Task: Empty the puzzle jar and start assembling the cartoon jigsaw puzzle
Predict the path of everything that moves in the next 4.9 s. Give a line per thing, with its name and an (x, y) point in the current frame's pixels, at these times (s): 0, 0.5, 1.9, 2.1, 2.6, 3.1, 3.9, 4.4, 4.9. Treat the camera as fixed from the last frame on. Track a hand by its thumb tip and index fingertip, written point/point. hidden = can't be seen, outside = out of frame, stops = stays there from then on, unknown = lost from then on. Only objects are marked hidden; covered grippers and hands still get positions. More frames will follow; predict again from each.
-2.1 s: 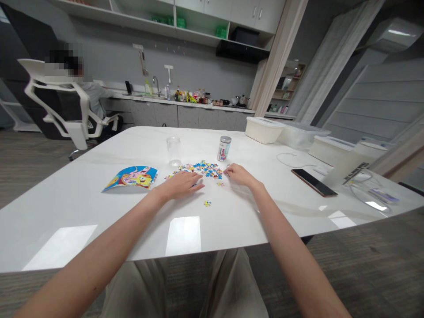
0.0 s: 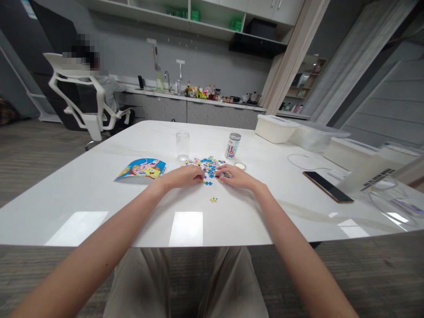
left hand: (200, 180)/(200, 184) (204, 184)/(210, 186) (194, 174)/(198, 177) (194, 174)/(199, 177) (193, 174)/(200, 175) (194, 173)/(201, 175) (206, 176)/(207, 171) (209, 175)/(210, 171) (209, 175)/(209, 174)

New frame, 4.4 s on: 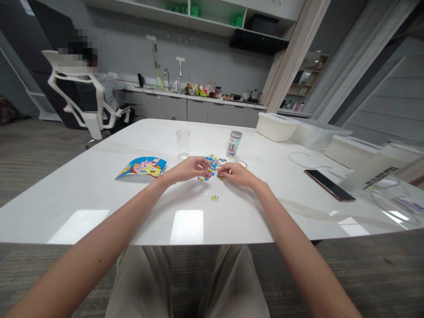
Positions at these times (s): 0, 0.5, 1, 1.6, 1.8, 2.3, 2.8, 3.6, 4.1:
yellow puzzle piece with blue detail: (215, 198) (215, 198) (215, 198) (215, 198) (215, 198) (215, 198) (215, 198) (216, 192) (212, 189)
yellow puzzle piece with dark edge: hidden hidden hidden hidden hidden (214, 176) (215, 175) (220, 194) (220, 198)
pink and yellow puzzle piece: (209, 172) (211, 171) (212, 172) (205, 185) (205, 185) (205, 185) hidden hidden hidden
left hand: (210, 174)/(211, 169) (210, 173)/(210, 172) (211, 172)/(210, 174) (199, 178)/(200, 180) (200, 179)/(199, 179) (213, 180)/(210, 180) (211, 187)/(210, 186) (211, 192)/(213, 196) (208, 188)/(211, 190)
right hand: (223, 174)/(218, 176) (223, 174)/(218, 176) (222, 174)/(217, 176) (221, 174)/(218, 177) (221, 175)/(218, 177) (214, 178)/(213, 177) (215, 175)/(217, 175) (222, 195)/(219, 192) (222, 195)/(222, 195)

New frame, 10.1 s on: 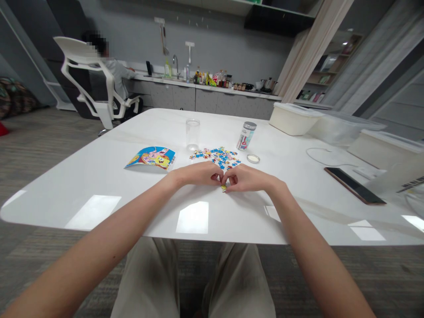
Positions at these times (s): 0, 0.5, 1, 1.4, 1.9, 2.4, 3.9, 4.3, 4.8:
yellow puzzle piece with dark edge: (225, 189) (231, 191) (236, 185) stops
left hand: (219, 183)/(217, 186) (217, 182)/(220, 185) (215, 182)/(219, 183) (215, 182)/(219, 183) (214, 181)/(219, 184) (214, 181)/(218, 182) (191, 155)/(193, 152) (193, 156)/(192, 155) (207, 155)/(202, 160)
right hand: (228, 192)/(223, 189) (234, 195)/(230, 190) (236, 184)/(239, 185) (235, 186)/(233, 185) (240, 180)/(238, 181) (244, 181)/(243, 181) (241, 173)/(239, 171) stops

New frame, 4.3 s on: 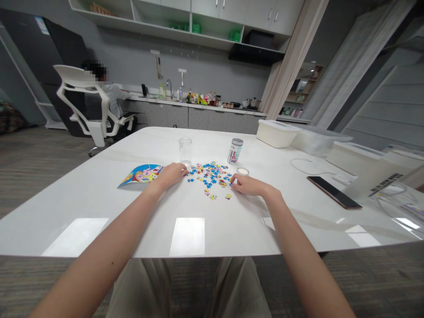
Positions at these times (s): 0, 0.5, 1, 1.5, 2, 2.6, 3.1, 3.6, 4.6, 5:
yellow and black puzzle piece: hidden (196, 170) (213, 178) (217, 191) (217, 196) stops
left hand: (186, 172)/(185, 171) (199, 171)/(195, 175) (213, 178)/(210, 182) (211, 198)/(210, 197) (211, 197)/(212, 198) (211, 196)/(212, 196) (206, 192)/(207, 193) (204, 190)/(206, 192) (201, 187)/(203, 188) (190, 178)/(193, 176)
right hand: (232, 186)/(231, 184) (232, 185)/(233, 185) (211, 183)/(213, 177) (220, 193)/(217, 194) (218, 194)/(217, 196) (221, 188)/(219, 192) (224, 191)/(222, 193) (226, 192)/(223, 194) (226, 191)/(225, 194) (237, 185)/(234, 188)

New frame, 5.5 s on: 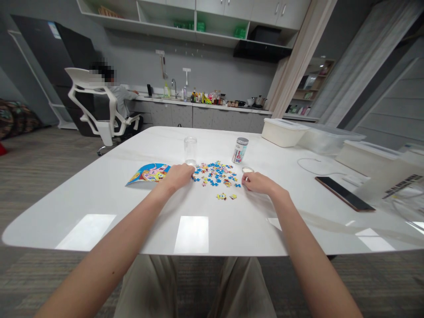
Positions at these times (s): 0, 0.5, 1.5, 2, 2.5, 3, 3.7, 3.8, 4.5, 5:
right hand: (245, 184)/(243, 186) (245, 183)/(243, 185) (225, 170)/(223, 168) (224, 171)/(222, 171) (228, 170)/(228, 173) (230, 173)/(228, 173) (229, 172)/(226, 169) (229, 172)/(226, 172) (231, 163)/(229, 164) (230, 164)/(231, 165)

